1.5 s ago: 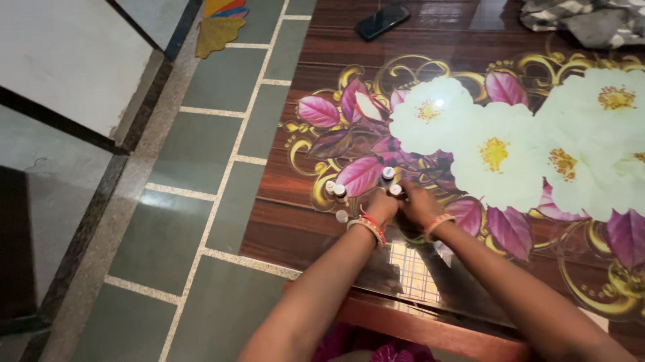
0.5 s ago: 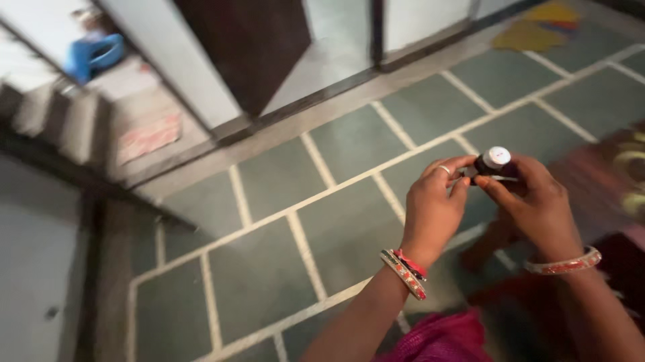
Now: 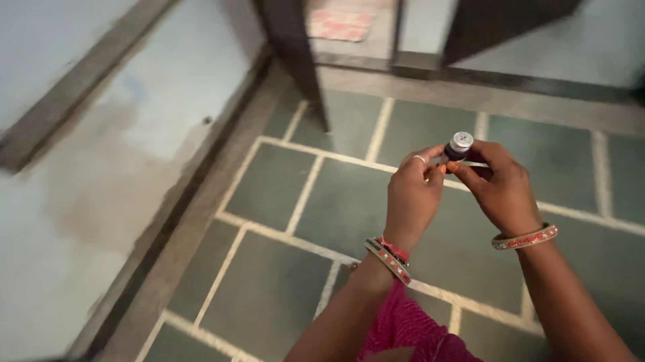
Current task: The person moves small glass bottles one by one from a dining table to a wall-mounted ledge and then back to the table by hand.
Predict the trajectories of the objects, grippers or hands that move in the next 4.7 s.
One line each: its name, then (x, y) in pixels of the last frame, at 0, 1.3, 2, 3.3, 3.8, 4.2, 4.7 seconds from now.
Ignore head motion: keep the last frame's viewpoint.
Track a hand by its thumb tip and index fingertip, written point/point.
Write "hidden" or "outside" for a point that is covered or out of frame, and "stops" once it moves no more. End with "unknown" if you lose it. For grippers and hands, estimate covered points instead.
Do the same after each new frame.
dark glass bottle with printed silver cap: (459, 147) (65, 60) (24, 84) outside outside hidden hidden
left hand: (440, 166)/(441, 148) (71, 75)/(66, 68) (41, 96)/(25, 92) (3, 142)/outside (1, 142)/outside (36, 190)/(22, 207) (199, 235)/(206, 254)
right hand: (453, 166)/(463, 144) (81, 74)/(80, 64) (38, 93)/(29, 85) (8, 133)/outside (5, 130)/outside (28, 186)/(9, 190) (164, 230)/(150, 244)

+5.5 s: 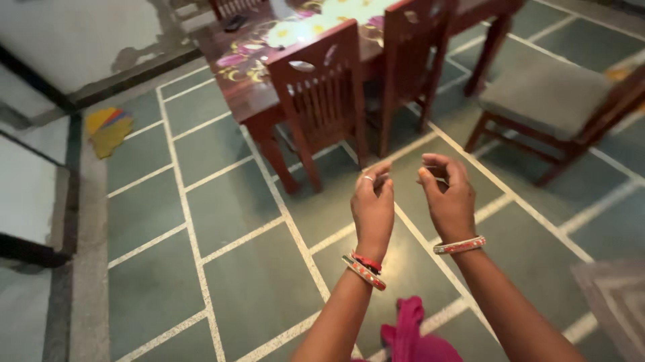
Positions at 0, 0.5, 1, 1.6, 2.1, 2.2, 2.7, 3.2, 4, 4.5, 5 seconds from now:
amber glass bottle with plain white cap: hidden (262, 62) (262, 62) (262, 62) (262, 62) (262, 62) (266, 59) (235, 23) (235, 163) (275, 334) outside
left hand: (389, 181)/(387, 165) (337, 100)/(334, 89) (280, 41)/(277, 34) (263, 45)/(258, 41) (266, 84)/(267, 86) (270, 89)/(272, 88) (274, 77)/(269, 73) (243, 47)/(234, 43) (250, 184)/(236, 189) (297, 343)/(284, 354) outside
right hand: (423, 168)/(425, 157) (354, 91)/(355, 82) (309, 32)/(310, 23) (281, 17)/(278, 12) (278, 68)/(271, 62) (276, 76)/(269, 68) (268, 67)/(268, 64) (241, 32)/(232, 27) (247, 167)/(230, 170) (286, 324)/(269, 339) outside

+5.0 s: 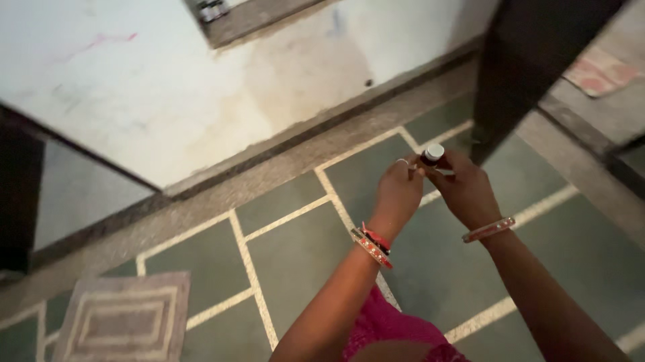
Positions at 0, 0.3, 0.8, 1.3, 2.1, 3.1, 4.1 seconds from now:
amber glass bottle with plain white cap: (431, 156) (371, 110) (325, 38) outside (238, 3) (229, 8) hidden
left hand: (421, 169)/(413, 167) (364, 126)/(359, 130) (322, 55)/(319, 50) (299, 0)/outside (240, 9)/(238, 3) (233, 28)/(223, 25) (227, 159)/(211, 172)
right hand: (424, 171)/(428, 156) (367, 120)/(368, 109) (326, 48)/(324, 40) outside (242, 12)/(241, 4) (240, 16)/(242, 13) (218, 149)/(216, 155)

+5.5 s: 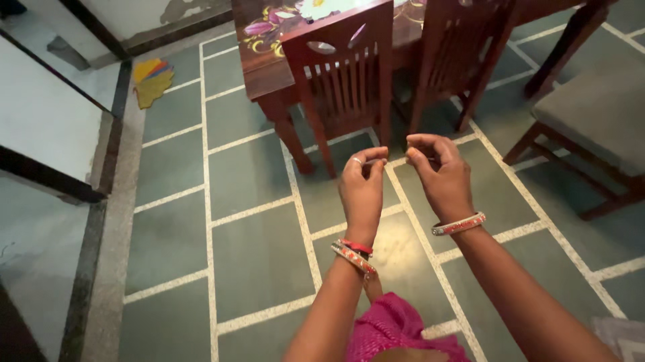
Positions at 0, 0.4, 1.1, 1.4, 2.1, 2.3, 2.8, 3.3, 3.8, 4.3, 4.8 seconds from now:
dark bottle with blue-logo white cap: hidden (310, 19) (310, 19) (310, 19) (310, 19) (309, 20) outside outside (267, 189) outside hidden
left hand: (380, 160)/(382, 151) (370, 51)/(372, 48) outside outside (319, 45)/(317, 44) (317, 46)/(321, 40) outside (271, 41)/(253, 34) (277, 228)/(253, 228) outside outside
right hand: (412, 153)/(411, 143) (386, 57)/(387, 47) outside outside (323, 46)/(321, 38) (317, 43)/(318, 37) outside (271, 37)/(259, 25) (273, 217)/(247, 214) outside unknown

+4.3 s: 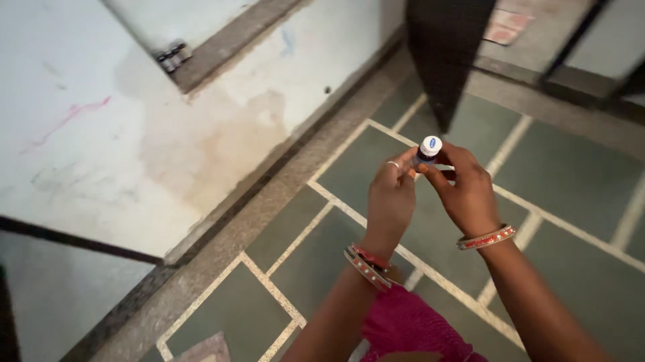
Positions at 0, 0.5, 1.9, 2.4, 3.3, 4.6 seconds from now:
dark bottle with blue-logo white cap: (428, 151) (304, 42) (190, 33) (186, 40) hidden hidden
left hand: (409, 172)/(416, 150) (307, 80)/(306, 79) (199, 49)/(198, 43) (201, 63)/(193, 60) (186, 140)/(172, 150) outside
right hand: (423, 167)/(433, 144) (309, 61)/(310, 46) (206, 54)/(203, 51) (203, 62)/(201, 54) (179, 113)/(174, 116) outside

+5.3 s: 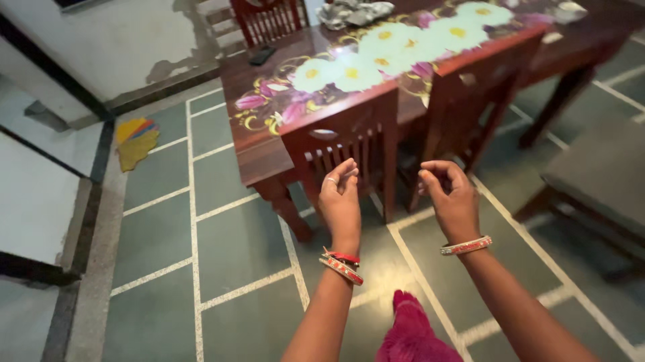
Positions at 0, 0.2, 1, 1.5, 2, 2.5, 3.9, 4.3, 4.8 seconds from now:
small white dropper bottle: (279, 119) (279, 119) (279, 119) (279, 119) (280, 114) (275, 71) outside hidden hidden
left hand: (352, 175)/(350, 159) (337, 132)/(334, 119) (269, 99)/(266, 92) (288, 141)/(278, 134) (285, 131)/(281, 130) (278, 94)/(272, 93) outside outside unknown
right hand: (424, 170)/(425, 165) (411, 119)/(409, 116) (331, 72)/(330, 68) (298, 130)/(293, 124) (286, 127)/(288, 123) (281, 92)/(277, 84) outside outside unknown

